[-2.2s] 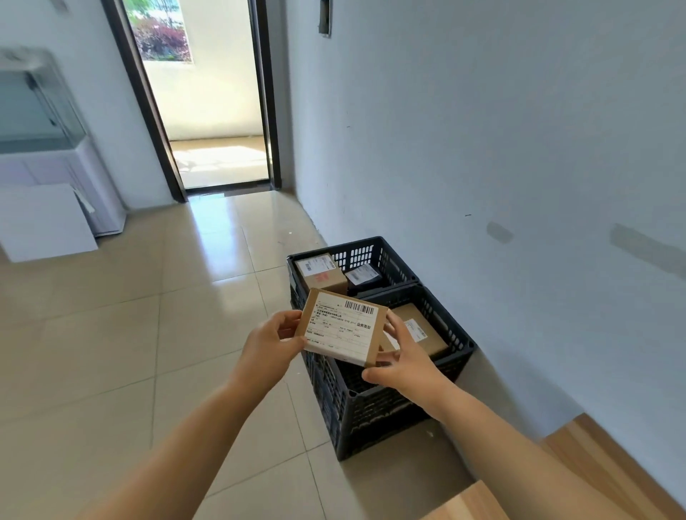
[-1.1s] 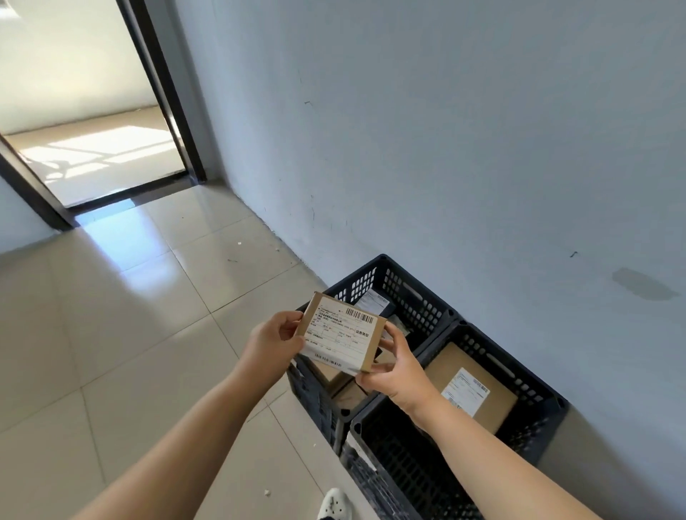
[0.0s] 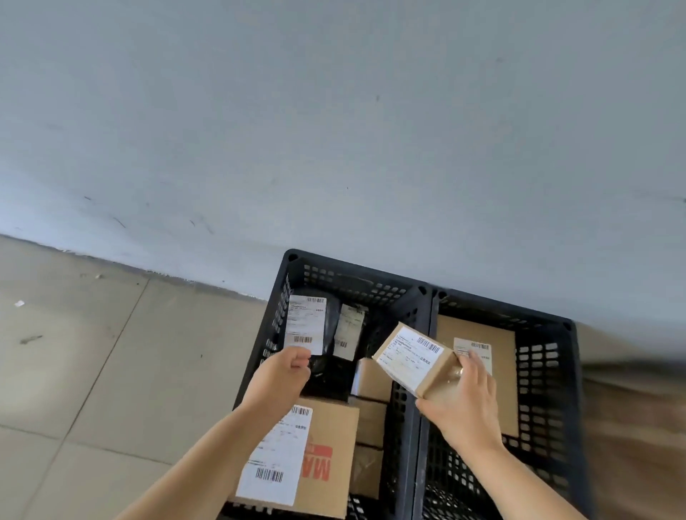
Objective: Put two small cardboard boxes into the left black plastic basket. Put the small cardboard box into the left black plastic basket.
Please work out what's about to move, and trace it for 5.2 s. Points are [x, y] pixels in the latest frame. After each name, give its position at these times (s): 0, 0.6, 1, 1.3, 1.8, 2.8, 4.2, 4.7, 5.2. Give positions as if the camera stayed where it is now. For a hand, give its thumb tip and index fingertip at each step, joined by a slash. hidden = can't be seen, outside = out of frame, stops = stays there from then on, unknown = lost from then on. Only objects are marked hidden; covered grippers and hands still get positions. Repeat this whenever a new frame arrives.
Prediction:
small cardboard box with white label: [415, 360] [373, 332] [365, 337] [363, 338] [363, 337] hidden hidden hidden hidden
left hand: [301, 367]/[311, 348] [325, 349]/[336, 334] [315, 362]/[328, 340] [316, 362]/[328, 343] [317, 361]/[328, 343] [441, 367]/[454, 348] unknown
right hand: [415, 398]/[459, 349] [377, 364]/[380, 315] [369, 348]/[371, 308] [367, 350]/[369, 308] [374, 346]/[370, 308] [505, 425]/[497, 380] unknown

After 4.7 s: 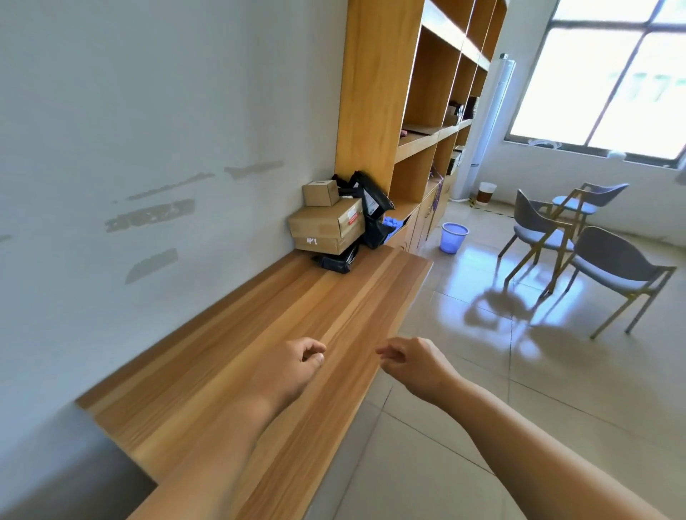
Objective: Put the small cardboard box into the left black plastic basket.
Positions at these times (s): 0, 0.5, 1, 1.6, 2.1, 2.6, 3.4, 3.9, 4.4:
small cardboard box with white label: [320, 193] [320, 193] [320, 193] [320, 193] [324, 195] [316, 199] [324, 176] [315, 158] [312, 153]
left hand: [325, 351]/[331, 346] [376, 276]/[378, 275] [377, 250]/[380, 248] [351, 205]/[354, 203] [333, 204]/[335, 202] [337, 204]/[334, 203] [341, 153]/[336, 158] [341, 146]/[334, 149] [338, 155]/[334, 140]
right hand: [386, 358]/[377, 351] [420, 283]/[412, 282] [410, 244]/[403, 245] [374, 208]/[368, 208] [342, 187]/[342, 173] [332, 188]/[337, 180] [360, 159]/[348, 148] [358, 151]/[349, 135] [354, 135]/[348, 137]

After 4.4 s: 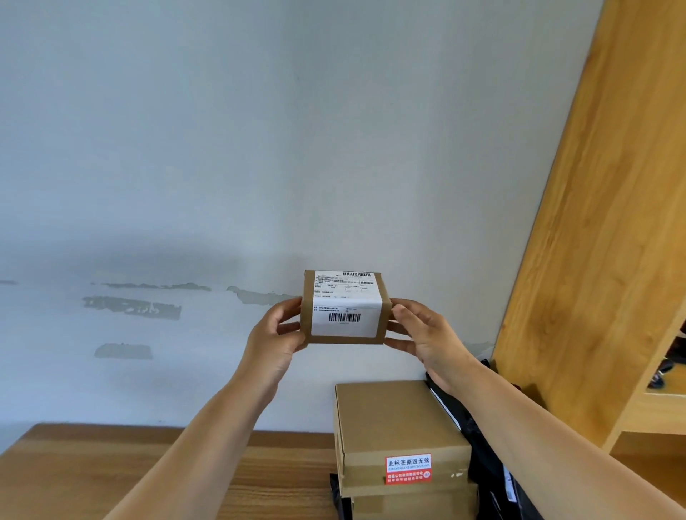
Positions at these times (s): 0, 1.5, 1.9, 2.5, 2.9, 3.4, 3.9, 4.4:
small cardboard box with white label: [345, 307] [252, 416] outside outside outside outside outside outside
left hand: [299, 336]/[309, 302] [203, 454]/[207, 436] outside unknown
right hand: [394, 308]/[380, 306] [288, 461]/[292, 371] outside/[15, 494] unknown

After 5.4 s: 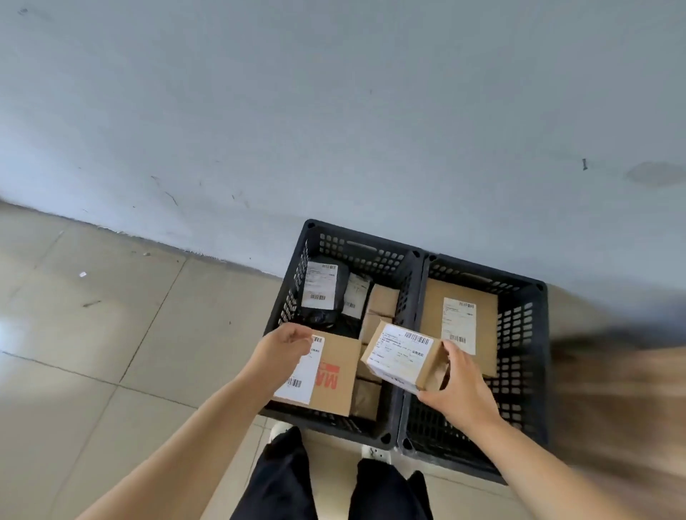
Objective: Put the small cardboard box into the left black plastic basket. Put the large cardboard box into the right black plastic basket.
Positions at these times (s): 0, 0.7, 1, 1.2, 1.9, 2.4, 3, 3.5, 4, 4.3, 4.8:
small cardboard box with white label: [405, 358] [365, 399] [361, 400] [361, 402] [365, 401] [367, 412] [367, 412] [367, 412] hidden hidden hidden
left hand: [305, 343]/[311, 335] [319, 352]/[320, 315] [310, 364]/[323, 323] [307, 365]/[324, 326] [310, 372]/[324, 336] [333, 378]/[349, 357] [449, 424]/[464, 400] outside outside outside outside
right hand: [410, 393]/[436, 342] [370, 435]/[378, 376] [364, 413]/[369, 364] [363, 414]/[366, 365] [373, 406]/[380, 366] [443, 417]/[453, 389] [539, 497]/[528, 461] outside outside outside outside

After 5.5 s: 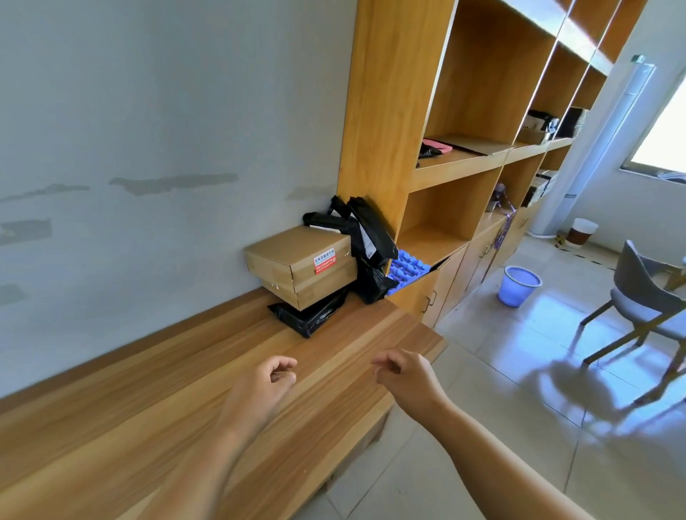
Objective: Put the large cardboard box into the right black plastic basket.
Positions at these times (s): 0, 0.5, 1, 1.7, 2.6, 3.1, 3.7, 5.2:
large flat cardboard box with red sticker: [299, 256] [299, 256] [300, 260] [286, 266] [228, 171] [227, 148] [234, 168] [200, 145]
left hand: [290, 372]/[298, 365] [306, 280]/[299, 273] [295, 256]/[288, 266] [282, 255]/[269, 261] [236, 205]/[222, 167] [197, 168]/[200, 153] [205, 145]/[214, 137] [247, 158]/[214, 172]
right hand: [380, 370]/[365, 363] [375, 279]/[364, 274] [351, 241]/[347, 231] [341, 232]/[342, 229] [314, 158]/[301, 163] [316, 135]/[302, 148] [307, 137]/[297, 138] [281, 145]/[285, 143]

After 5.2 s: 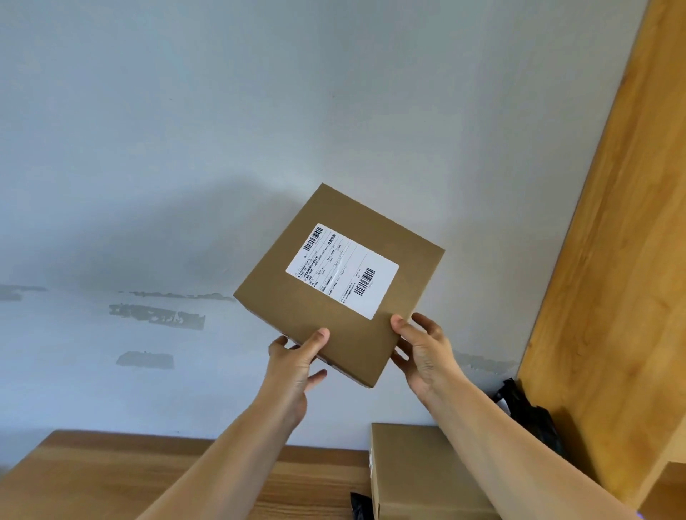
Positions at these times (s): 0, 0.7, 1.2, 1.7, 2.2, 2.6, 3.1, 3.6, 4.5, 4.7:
large flat cardboard box with red sticker: [340, 284] [355, 301] [358, 321] [312, 376] [46, 490] outside outside outside outside outside
left hand: [327, 331]/[298, 331] [313, 328]/[288, 305] [292, 340]/[281, 317] [228, 423]/[224, 394] outside unknown
right hand: [388, 321]/[407, 313] [427, 311]/[426, 292] [428, 353]/[423, 330] [380, 405]/[373, 382] [191, 490]/[178, 462] outside outside outside outside outside

